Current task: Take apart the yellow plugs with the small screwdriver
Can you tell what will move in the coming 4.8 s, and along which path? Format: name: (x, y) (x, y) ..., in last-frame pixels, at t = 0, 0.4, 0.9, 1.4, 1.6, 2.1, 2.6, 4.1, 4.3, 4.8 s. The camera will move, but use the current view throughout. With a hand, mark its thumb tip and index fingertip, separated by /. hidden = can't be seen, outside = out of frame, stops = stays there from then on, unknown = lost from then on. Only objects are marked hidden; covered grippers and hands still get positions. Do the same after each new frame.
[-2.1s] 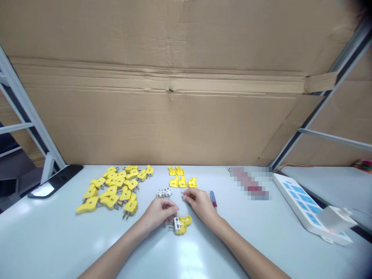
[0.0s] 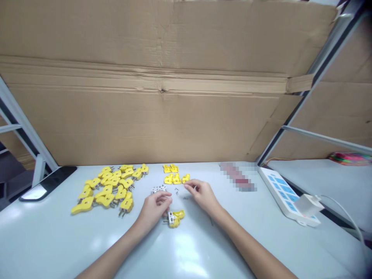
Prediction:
yellow plug shell half: (177, 218) (177, 218) (177, 218) (177, 218) (177, 218) (177, 218) (177, 218) (174, 210) stops
white plug core with prongs: (171, 218) (171, 218) (171, 218) (171, 218) (171, 218) (171, 218) (171, 218) (167, 210) stops
left hand: (173, 200)/(172, 199) (186, 201)/(188, 202) (179, 194)/(181, 198) (178, 195)/(179, 196) (179, 195)/(178, 196) (179, 193)/(181, 194) (184, 196)/(185, 198) (169, 213)/(170, 208) (168, 211)/(168, 209) (166, 212)/(169, 212)
right hand: (185, 186)/(181, 188) (193, 188)/(191, 190) (191, 196)/(188, 198) (187, 196)/(186, 198) (187, 196)/(187, 197) (188, 195)/(187, 197) (195, 186)/(194, 188) (171, 209)/(174, 216) (174, 208)/(175, 217) (172, 209)/(174, 221)

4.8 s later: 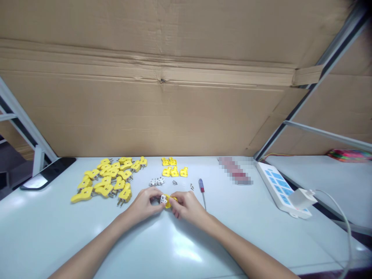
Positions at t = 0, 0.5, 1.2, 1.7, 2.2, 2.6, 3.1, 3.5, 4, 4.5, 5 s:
yellow plug shell half: (170, 202) (169, 201) (173, 193) (173, 199) (178, 209) (176, 209) (177, 185) (181, 161) (180, 163) stops
left hand: (163, 202)/(166, 203) (163, 201)/(167, 203) (161, 196)/(163, 194) (162, 198)/(156, 201) (166, 208)/(167, 203) (167, 210)/(169, 206) (163, 206)/(166, 196) (161, 203)/(161, 194) (158, 202)/(160, 196) (159, 198)/(161, 192) (162, 199)/(167, 190)
right hand: (169, 199)/(171, 211) (168, 198)/(169, 210) (172, 190)/(174, 199) (172, 195)/(173, 197) (176, 200)/(174, 199) (177, 205)/(178, 199) (177, 191)/(178, 186) (180, 163)/(182, 159) (182, 163)/(181, 162) (161, 196)/(162, 199) (165, 192)/(168, 195)

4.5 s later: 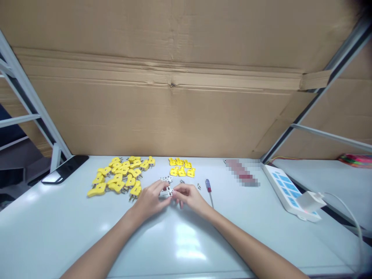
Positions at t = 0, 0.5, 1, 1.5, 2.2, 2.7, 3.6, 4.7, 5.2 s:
left hand: (168, 195)/(170, 190) (171, 196)/(176, 187) (170, 195)/(176, 184) (171, 192)/(171, 187) (174, 193)/(172, 194) (174, 191)/(174, 192) (171, 194)/(174, 190) (171, 198)/(172, 195) (171, 191)/(170, 189)
right hand: (170, 193)/(171, 196) (176, 189)/(177, 192) (176, 192)/(175, 187) (175, 193)/(178, 189) (171, 198)/(170, 198) (173, 196)/(170, 195) (176, 199)/(175, 192) (173, 203)/(173, 196) (176, 196)/(173, 188)

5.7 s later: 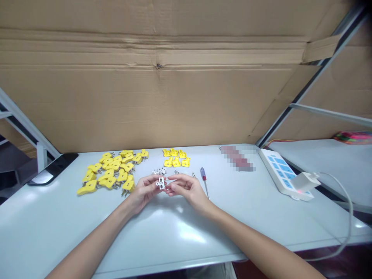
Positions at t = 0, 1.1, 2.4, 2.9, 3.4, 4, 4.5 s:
white plug core with prongs: (162, 183) (165, 192) (163, 183) (165, 188) (175, 175) (173, 171) (164, 171)
left hand: (161, 183)/(164, 179) (167, 189)/(168, 191) (167, 188)/(162, 187) (167, 192)/(161, 194) (159, 178)/(161, 175) (156, 175)/(162, 171) (152, 175)/(157, 169)
right hand: (171, 186)/(166, 178) (169, 189)/(170, 193) (167, 185)/(170, 188) (163, 194)/(167, 187) (177, 174)/(174, 176) (172, 175)/(172, 172) (165, 175)/(165, 171)

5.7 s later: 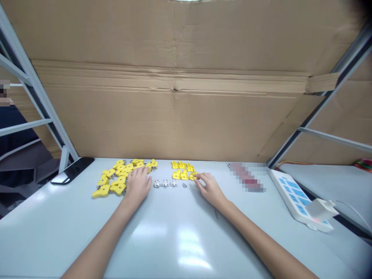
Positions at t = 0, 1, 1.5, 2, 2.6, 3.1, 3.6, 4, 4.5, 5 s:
small blue and red screwdriver: hidden (211, 186) (204, 187) (194, 188) (194, 189) (185, 192) (182, 189) (180, 187) (184, 187) (185, 184)
yellow two-pin plug: hidden (143, 174) (168, 192) (175, 203) (175, 202) (174, 202) (174, 203) (174, 202) (179, 200) (179, 200)
left hand: (149, 177)/(150, 170) (148, 174)/(145, 170) (172, 198)/(170, 186) (179, 212)/(176, 203) (180, 211)/(176, 202) (178, 207)/(176, 202) (180, 208)/(175, 203) (180, 208)/(174, 203) (184, 207)/(177, 202) (184, 207)/(180, 200)
right hand: (195, 179)/(192, 179) (207, 187)/(206, 182) (204, 175)/(203, 173) (198, 180)/(202, 175) (196, 185)/(201, 179) (189, 192)/(189, 187) (180, 186)/(179, 180) (182, 185)/(180, 176) (183, 184)/(181, 176) (184, 181)/(184, 173)

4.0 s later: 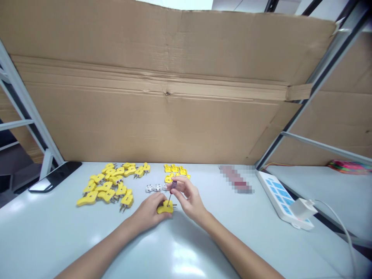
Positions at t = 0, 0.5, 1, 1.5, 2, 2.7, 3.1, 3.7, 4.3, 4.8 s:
small blue and red screwdriver: (171, 191) (176, 191) (177, 188) (180, 192) (179, 193) (179, 193) (179, 193) (181, 191) stops
left hand: (172, 213)/(166, 208) (176, 212)/(169, 206) (176, 212)/(172, 205) stops
right hand: (173, 190)/(172, 180) (175, 188)/(173, 180) (176, 185)/(176, 177) (181, 191)/(182, 180) (182, 193)/(179, 180) (181, 194)/(181, 183) (182, 192)/(182, 180) (184, 190)/(182, 178) stops

